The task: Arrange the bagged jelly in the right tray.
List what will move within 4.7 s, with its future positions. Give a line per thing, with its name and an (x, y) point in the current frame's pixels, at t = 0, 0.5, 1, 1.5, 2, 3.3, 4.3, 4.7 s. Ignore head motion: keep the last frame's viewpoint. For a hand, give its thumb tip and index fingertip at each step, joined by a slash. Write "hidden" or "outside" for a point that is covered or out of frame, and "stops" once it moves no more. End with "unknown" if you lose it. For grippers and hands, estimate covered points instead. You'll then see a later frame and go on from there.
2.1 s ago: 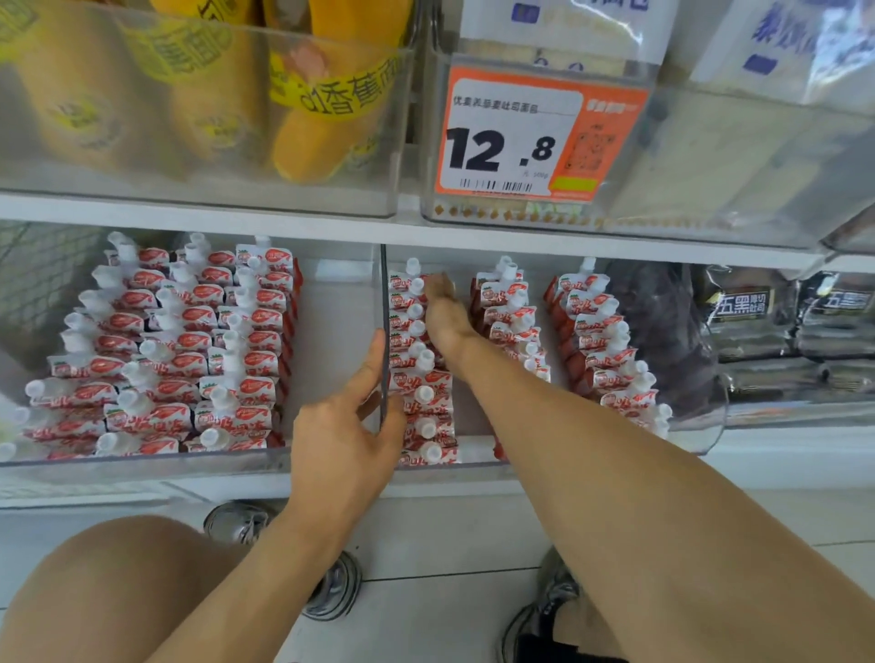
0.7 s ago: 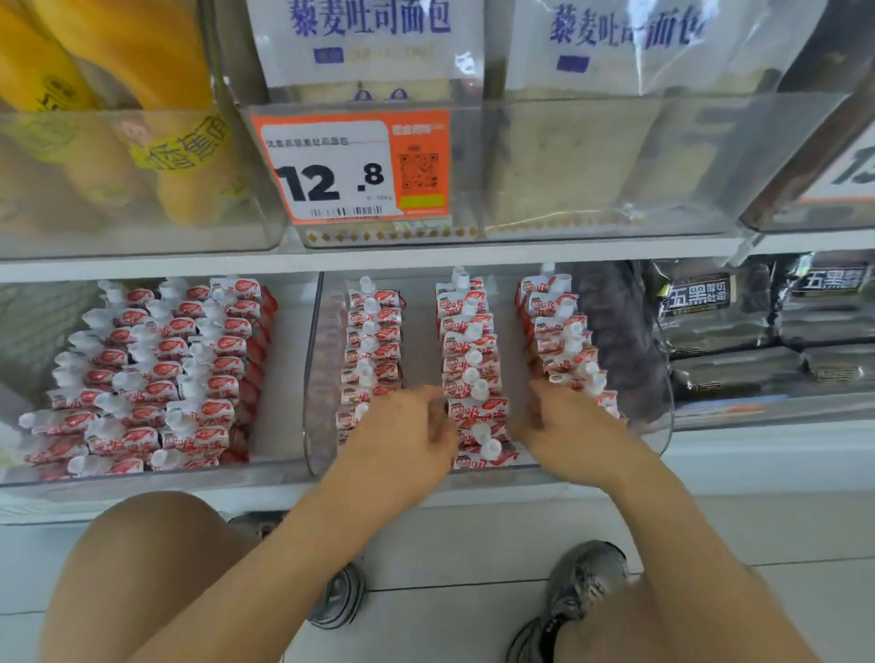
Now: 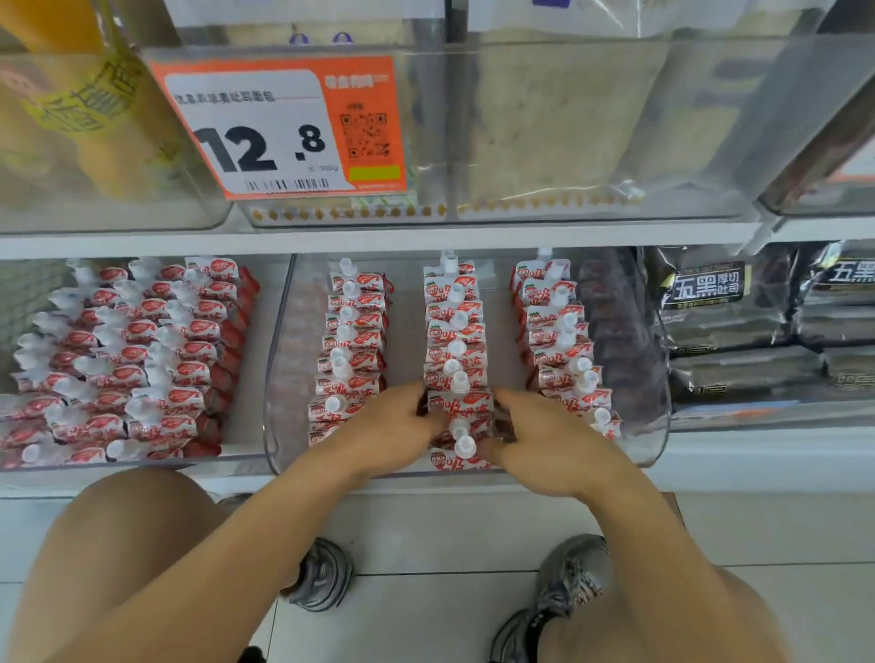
row of red and white jelly pouches: (457, 362) (456, 361) (456, 366) (453, 369) (453, 368) (451, 364) (445, 362) (436, 367)
left hand: (450, 407)/(461, 395) (443, 402)/(455, 398) (428, 349)/(427, 342) (428, 304)/(435, 322) (426, 320)/(441, 327) (455, 449)/(442, 456) (462, 450)/(461, 412) (383, 548)/(390, 488)
right hand: (462, 441)/(454, 413) (472, 414)/(456, 398) (475, 334)/(484, 292) (467, 294)/(461, 289) (461, 305)/(464, 300) (463, 441)/(453, 418) (459, 435)/(460, 405) (449, 465)/(469, 445)

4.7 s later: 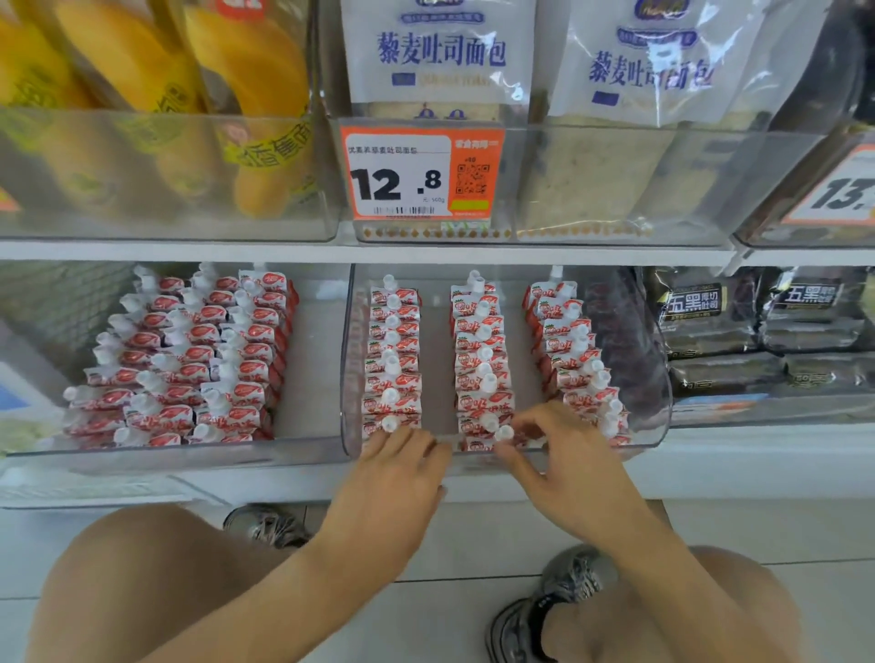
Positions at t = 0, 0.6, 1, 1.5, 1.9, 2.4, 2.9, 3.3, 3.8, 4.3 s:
clear plastic tray of jelly pouches: (500, 362) (499, 363) (500, 363) (498, 363) (500, 362) (500, 355) (498, 361) (495, 367) (498, 359) (491, 340)
row of red and white jelly pouches: (481, 362) (486, 360) (487, 360) (485, 361) (485, 360) (483, 355) (475, 332) stops
left hand: (434, 519)/(440, 467) (501, 463)/(472, 410) (506, 468)/(496, 413) (500, 455)/(480, 429) (515, 467)/(490, 445) (520, 455)/(512, 398) (474, 500)/(470, 448) (476, 448)/(460, 403) (461, 456)/(461, 449) (459, 425)/(459, 412)
right hand: (495, 443)/(509, 427) (493, 438)/(528, 438) (489, 425)/(502, 408) (486, 465)/(486, 434) (495, 461)/(488, 422) (497, 439)/(483, 405) (528, 475)/(526, 442) (517, 453)/(528, 427) (527, 453)/(538, 447) (520, 407)/(527, 401)

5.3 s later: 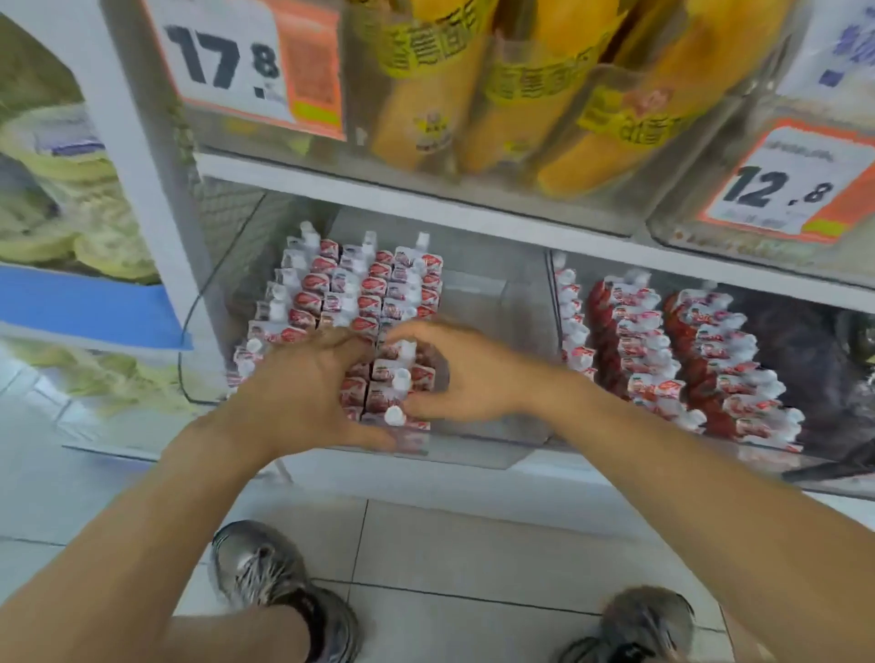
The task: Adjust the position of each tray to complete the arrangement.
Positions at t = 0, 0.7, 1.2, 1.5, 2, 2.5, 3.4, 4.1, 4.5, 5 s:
row of red and white jelly pouches: (407, 335) (400, 328) (401, 327) (403, 329) (410, 335) (425, 338) (452, 343) (468, 345) (488, 353) (507, 349)
left hand: (409, 443)/(386, 357) (394, 442)/(382, 354) (391, 443)/(380, 357) (389, 443)/(379, 364) (389, 448)/(374, 362) (392, 448)/(377, 357) (391, 447)/(379, 354) (391, 447)/(379, 360) (396, 444)/(384, 349) (475, 279)/(467, 280)
right hand: (402, 405)/(387, 345) (395, 405)/(391, 364) (377, 414)/(384, 346) (386, 420)/(382, 365) (420, 423)/(394, 382) (397, 329)/(383, 260) (422, 319)/(414, 278) (393, 337)/(389, 315) (456, 337)/(457, 314) (526, 434)/(545, 407)

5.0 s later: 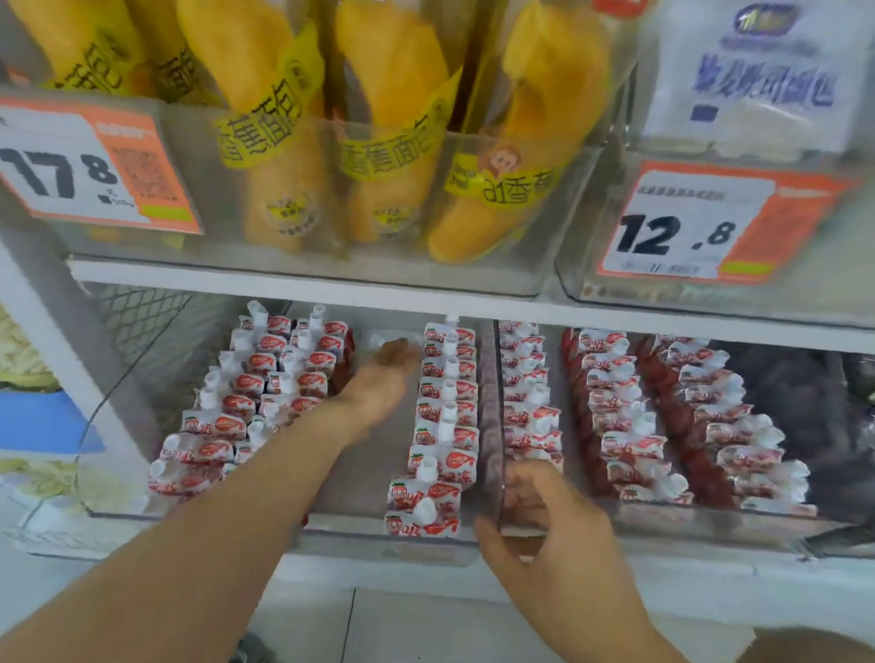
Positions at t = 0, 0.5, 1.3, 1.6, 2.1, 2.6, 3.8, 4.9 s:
row of red and white jelly pouches: (291, 399) (291, 399) (291, 399) (291, 399) (291, 399) (291, 399) (280, 421) (280, 417)
left hand: (420, 344)/(418, 343) (406, 471)/(396, 503) (433, 338)/(429, 346) (440, 337)/(432, 324) (438, 362)/(418, 359) (448, 510)/(435, 520) (215, 565)/(203, 475) (232, 532)/(224, 420)
right hand: (471, 523)/(487, 490) (477, 527)/(507, 523) (467, 512)/(453, 508) (464, 520)/(447, 515) (468, 513)/(447, 507) (469, 514)/(453, 523) (209, 506)/(216, 406) (237, 509)/(259, 449)

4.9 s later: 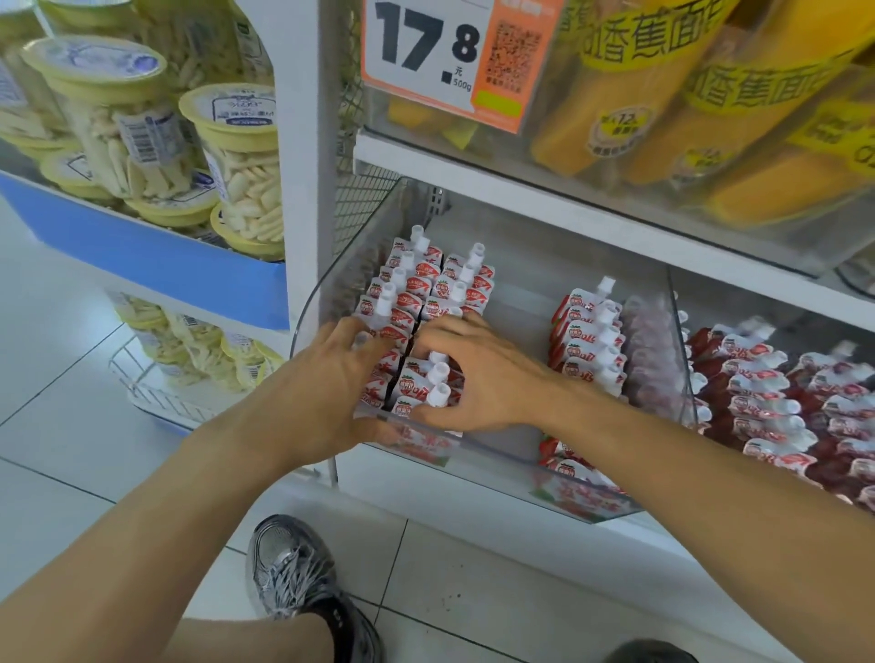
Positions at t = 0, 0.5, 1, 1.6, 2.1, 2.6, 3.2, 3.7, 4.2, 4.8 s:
row of red and white jelly pouches: (440, 342) (460, 346) (470, 350) (479, 352) (485, 361) (496, 347) (486, 353) (480, 360) stops
left hand: (405, 432)/(407, 330) (409, 430)/(408, 328) (408, 430)/(409, 332) (415, 429)/(413, 329) (420, 432)/(421, 321) (493, 431)/(484, 418) (504, 339)/(501, 341) (488, 279)/(484, 283) (504, 282)/(490, 272) (499, 279)/(480, 279)
right hand: (413, 413)/(423, 365) (454, 420)/(449, 370) (476, 283)/(483, 247) (472, 308)/(483, 288) (482, 294)/(490, 261) (484, 456)/(476, 378) (485, 405)/(469, 372) (522, 294)/(503, 306) (523, 289)/(525, 276) (523, 287)/(519, 284)

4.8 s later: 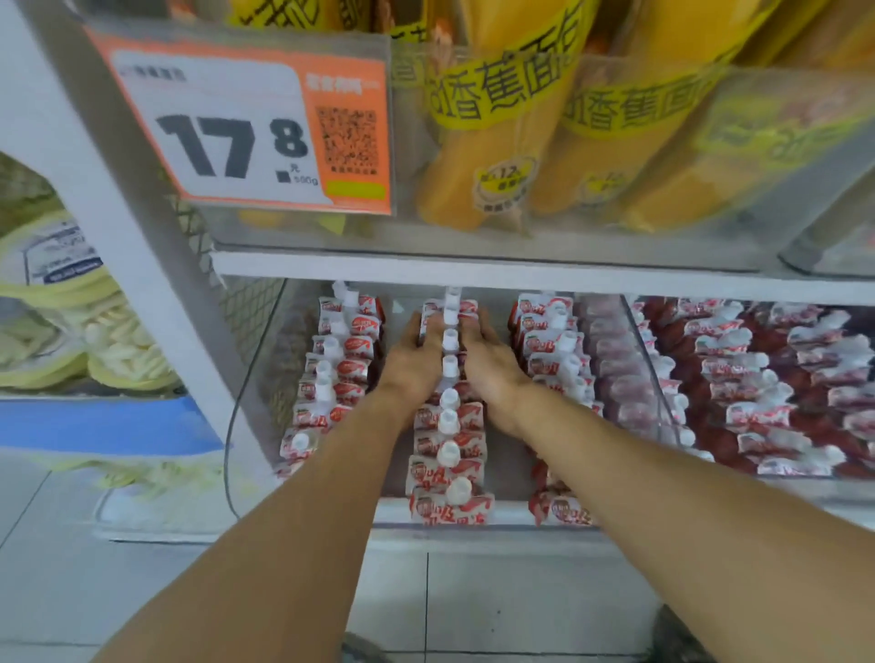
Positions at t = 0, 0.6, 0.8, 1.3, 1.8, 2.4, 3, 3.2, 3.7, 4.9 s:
left hand: (440, 314)/(423, 312) (457, 459)/(428, 463) (460, 502)/(433, 500) (442, 471)/(425, 497) (430, 373)/(443, 369) (433, 345)/(452, 365) (438, 386)/(437, 412) (437, 386)/(434, 402) (440, 373)/(454, 382) (344, 410)/(331, 392)
right hand: (467, 315)/(463, 307) (465, 469)/(455, 474) (462, 491)/(467, 497) (476, 509)/(467, 498) (467, 380)/(458, 365) (469, 341)/(462, 336) (466, 368)/(452, 367) (470, 368)/(466, 374) (465, 358)/(452, 359) (416, 358)/(439, 291)

